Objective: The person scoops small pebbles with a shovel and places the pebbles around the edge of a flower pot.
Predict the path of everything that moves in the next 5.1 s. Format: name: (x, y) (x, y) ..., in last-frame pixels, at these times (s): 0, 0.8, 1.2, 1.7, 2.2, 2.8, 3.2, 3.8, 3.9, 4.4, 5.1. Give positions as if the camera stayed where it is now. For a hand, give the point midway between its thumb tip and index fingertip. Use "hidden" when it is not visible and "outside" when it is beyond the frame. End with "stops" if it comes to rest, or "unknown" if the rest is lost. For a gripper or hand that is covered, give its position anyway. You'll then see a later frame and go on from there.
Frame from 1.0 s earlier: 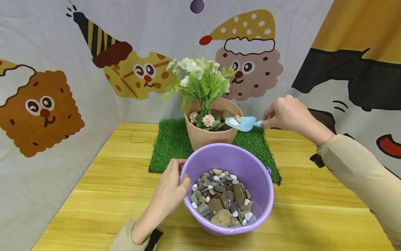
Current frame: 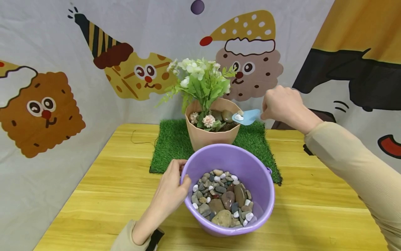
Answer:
light blue plastic shovel: (251, 116) (249, 112) (247, 118) (247, 133) (235, 160) (231, 178) (229, 183) (223, 189) (224, 189) (227, 187) (220, 191)
scoopful of white and beige pebbles: (239, 116) (226, 128) hidden hidden hidden hidden hidden hidden hidden hidden hidden
right hand: (266, 115) (266, 114) (265, 120) (268, 133) (259, 162) (250, 175) (244, 175) (240, 185) (242, 185) (250, 185) (240, 189)

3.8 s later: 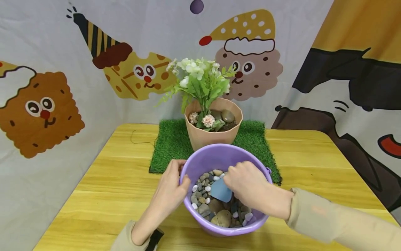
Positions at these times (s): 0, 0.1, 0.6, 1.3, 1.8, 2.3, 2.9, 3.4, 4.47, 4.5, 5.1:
light blue plastic shovel: (222, 189) (224, 189) (226, 188) (219, 192) (219, 191) (219, 190) (219, 191) (219, 191) (216, 189) (216, 189) (220, 179)
scoopful of small gray and brown pebbles: hidden hidden hidden hidden hidden hidden hidden hidden (197, 193) (196, 192) (201, 180)
right hand: (240, 185) (242, 185) (249, 185) (239, 189) (238, 190) (238, 191) (238, 192) (236, 192) (234, 188) (233, 187) (238, 178)

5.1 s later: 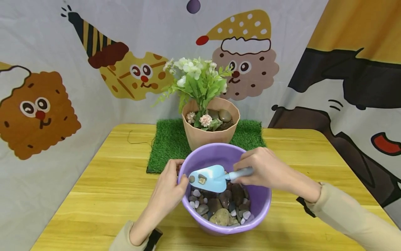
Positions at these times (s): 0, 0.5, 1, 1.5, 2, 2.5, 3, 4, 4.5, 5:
light blue plastic shovel: (217, 178) (229, 160) (238, 141) (246, 124) (248, 119) (248, 114) (244, 127) (239, 170) (234, 172) (236, 174)
scoopful of small gray and brown pebbles: (199, 179) (211, 159) (221, 139) (231, 122) (236, 119) hidden hidden hidden hidden hidden
right hand: (236, 177) (248, 161) (257, 144) (261, 127) (266, 120) (266, 109) (266, 129) (259, 160) (248, 166) (245, 167)

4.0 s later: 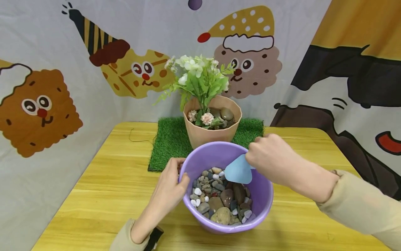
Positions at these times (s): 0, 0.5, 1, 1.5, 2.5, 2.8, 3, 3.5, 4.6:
light blue plastic shovel: (241, 169) (236, 171) (238, 173) (243, 185) (234, 190) (232, 190) (232, 189) (223, 194) (223, 183)
pair of large tan and brown stones: (230, 205) (230, 205) (230, 205) (228, 206) (222, 209) (221, 209) (220, 208) (207, 208) (207, 194)
right hand: (261, 159) (250, 166) (247, 166) (252, 172) (245, 178) (242, 180) (242, 180) (233, 186) (236, 175)

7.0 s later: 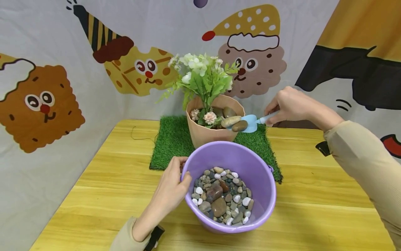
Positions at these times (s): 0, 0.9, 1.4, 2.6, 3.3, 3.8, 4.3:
light blue plastic shovel: (253, 122) (241, 111) (246, 124) (238, 182) (228, 185) (223, 186) (223, 185)
pair of large tan and brown stones: (234, 123) (218, 123) stops
reddish-brown stone with small pebbles: (214, 193) (214, 193) (214, 193) (214, 193) (211, 188) (206, 187) (206, 187)
right hand: (267, 121) (260, 109) (269, 123) (255, 173) (246, 179) (237, 182) (239, 181)

